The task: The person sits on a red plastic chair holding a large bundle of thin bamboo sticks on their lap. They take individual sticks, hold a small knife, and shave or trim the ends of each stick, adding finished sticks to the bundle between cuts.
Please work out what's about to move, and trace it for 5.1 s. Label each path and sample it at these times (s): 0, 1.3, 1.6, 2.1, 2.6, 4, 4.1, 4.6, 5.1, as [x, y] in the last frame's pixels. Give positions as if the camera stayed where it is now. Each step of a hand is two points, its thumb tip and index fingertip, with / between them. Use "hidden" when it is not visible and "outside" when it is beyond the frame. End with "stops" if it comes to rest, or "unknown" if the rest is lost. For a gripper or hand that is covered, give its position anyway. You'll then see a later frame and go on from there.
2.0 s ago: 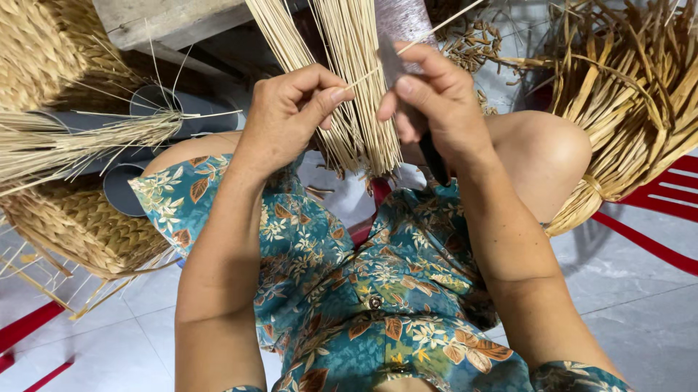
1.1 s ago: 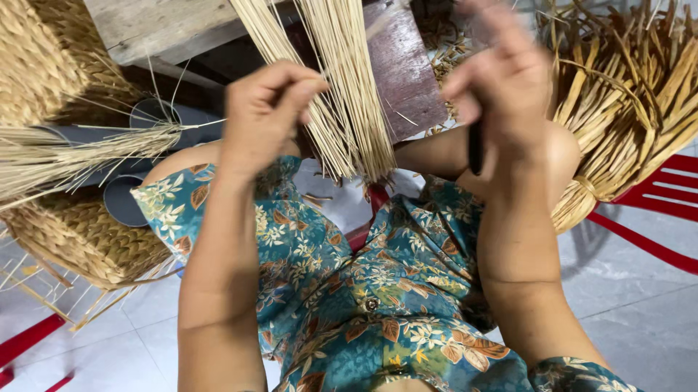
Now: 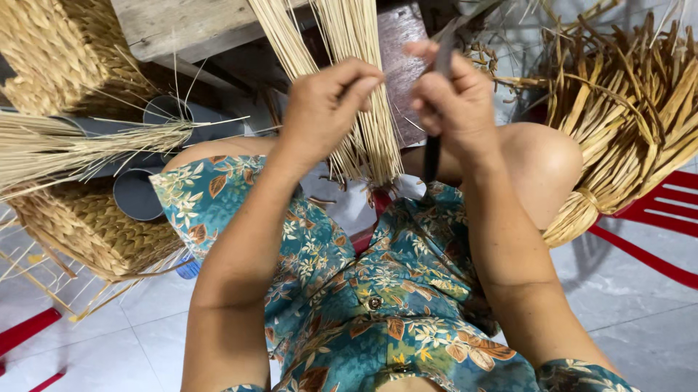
small knife with black handle: [438, 103] [493, 86] [489, 87] [488, 86] [484, 87] [474, 88] [462, 90] [411, 118] [440, 100]
thin bamboo stick: hidden hidden hidden hidden hidden [310, 75] [315, 71] [334, 139] [325, 133]
large bundle of thin bamboo sticks: [347, 65] [344, 88] [337, 87] [343, 88] stops
left hand: [375, 79]/[379, 77] [354, 60]/[340, 47] [293, 35]/[248, 24] [296, 30]/[289, 19] [290, 35]/[292, 49] [293, 25]/[299, 15] [301, 27]/[313, 20] [330, 161]/[337, 158] [250, 200]/[258, 191]
right hand: [426, 83]/[419, 60] [490, 41]/[478, 33] [492, 36]/[480, 33] [486, 41]/[474, 34] [482, 41]/[469, 34] [499, 36]/[462, 27] [477, 46]/[446, 35] [404, 103]/[388, 58] [438, 80]/[427, 41]

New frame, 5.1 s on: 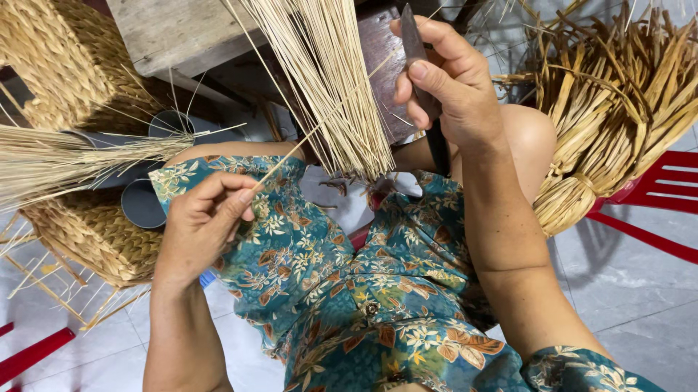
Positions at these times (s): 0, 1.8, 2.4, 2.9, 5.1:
small knife with black handle: [424, 91] [391, 85] [391, 85] [391, 85] [422, 68]
metal scissors: hidden outside [492, 59] [501, 68] outside
thin bamboo stick: [316, 128] [268, 25] [326, 24] [345, 32] [283, 20]
left hand: [247, 196]/[255, 188] [260, 30]/[259, 20] [309, 30]/[314, 23] [338, 33]/[342, 23] outside
right hand: [415, 65]/[402, 31] outside [481, 81]/[479, 45] [490, 92]/[484, 61] [412, 73]/[418, 67]

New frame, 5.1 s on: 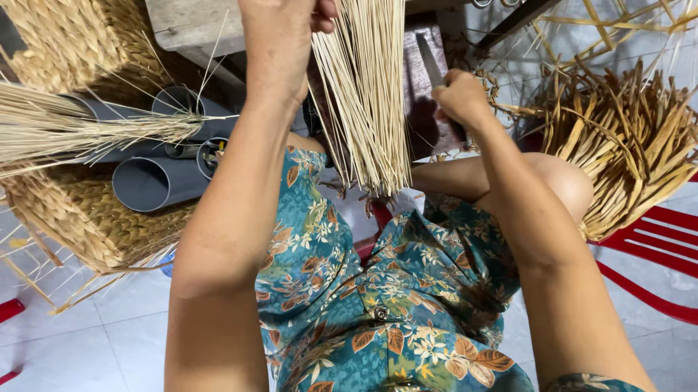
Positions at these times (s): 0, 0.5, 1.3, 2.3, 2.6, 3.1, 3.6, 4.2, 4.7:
small knife with black handle: [441, 87] [478, 63] [418, 110] [523, 96] [535, 94] [456, 104] [425, 114] [517, 102] [434, 108]
thin bamboo stick: [329, 24] [384, 87] [425, 84] [408, 110] [412, 110] [401, 91] stops
left hand: outside [406, 37]/[409, 41] [404, 103]/[406, 93] [398, 119]/[399, 119] [396, 119]/[395, 120] [387, 103]/[384, 105] [391, 104]/[388, 102] stops
right hand: [432, 92]/[439, 86] [484, 57]/[459, 25] [427, 118]/[425, 85] [534, 61]/[530, 51] [559, 52]/[552, 48] [471, 97]/[475, 42] [434, 109]/[421, 74] [520, 68]/[523, 28] [441, 104]/[430, 69]

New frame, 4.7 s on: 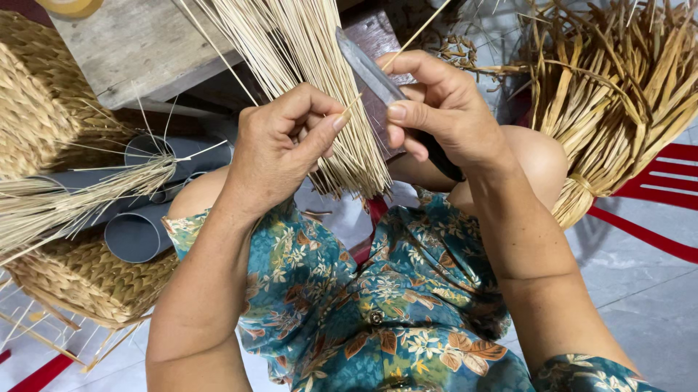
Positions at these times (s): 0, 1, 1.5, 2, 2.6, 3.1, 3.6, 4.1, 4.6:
small knife with black handle: [397, 102] [401, 98] [482, 78] [438, 76] [446, 67] [380, 92] [406, 78] [325, 120] [324, 124]
thin bamboo stick: [353, 102] [358, 105] [355, 114] [353, 112] [163, 61] [320, 44] [347, 38] [308, 76] [307, 87]
left hand: [343, 119]/[341, 118] [349, 125]/[347, 121] [343, 128]/[341, 129] [343, 125]/[342, 128] outside/[116, 24] [273, 39]/[276, 39] [318, 118]/[306, 99] [282, 97]/[275, 89] [278, 114]/[273, 111]
right hand: [393, 107]/[375, 71] [398, 107]/[384, 70] [478, 37]/[470, 9] [436, 68]/[422, 46] [449, 42]/[442, 34] [371, 91]/[359, 34] [400, 50]/[386, 18] [319, 119]/[299, 71] [316, 124]/[298, 91]

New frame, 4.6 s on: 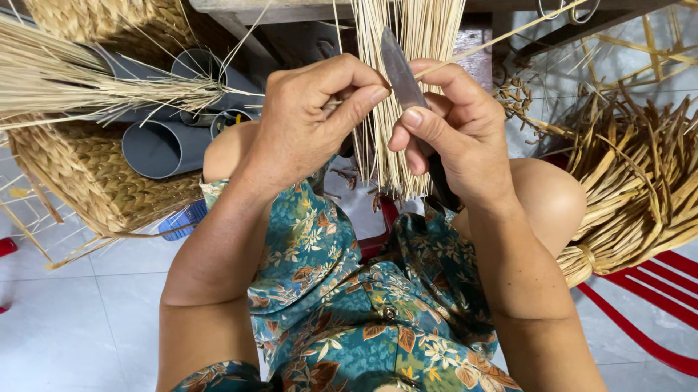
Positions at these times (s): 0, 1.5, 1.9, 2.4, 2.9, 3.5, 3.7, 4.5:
small knife with black handle: [417, 115] [434, 107] [410, 118] [462, 105] [416, 117] [481, 103] [440, 108] [514, 99]
thin bamboo stick: [420, 74] [380, 75] [378, 75] [380, 86] [387, 88] [381, 84] [379, 87] [376, 78]
left hand: [382, 89]/[377, 84] [356, 80]/[358, 85] [361, 78]/[358, 83] [363, 91]/[359, 92] [374, 93]/[374, 85] [362, 92]/[361, 85] [360, 93]/[359, 87] [361, 86]/[357, 82]
right hand: [410, 113]/[405, 74] [440, 94]/[444, 48] [405, 115]/[404, 61] [455, 83]/[452, 50] [408, 109]/[399, 70] [469, 80]/[470, 46] [433, 94]/[427, 65] [512, 69]/[518, 32]

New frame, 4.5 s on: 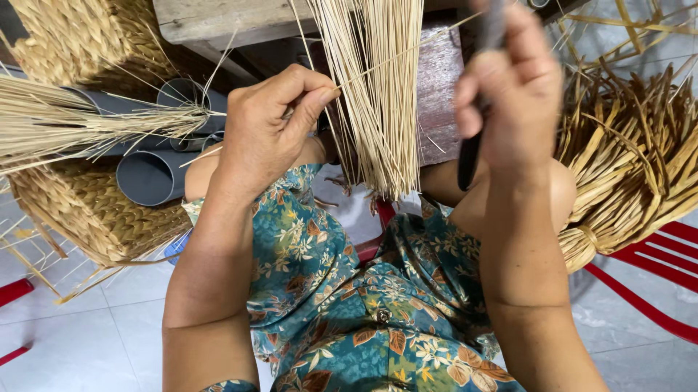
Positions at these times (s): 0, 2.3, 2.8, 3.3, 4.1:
small knife with black handle: [482, 87] [554, 94] [550, 95] [544, 100] [501, 87]
right hand: [474, 58]/[476, 22] [594, 22]/[589, 51] [600, 22]/[579, 53] [586, 36]/[568, 47] [520, 33]/[516, 35]

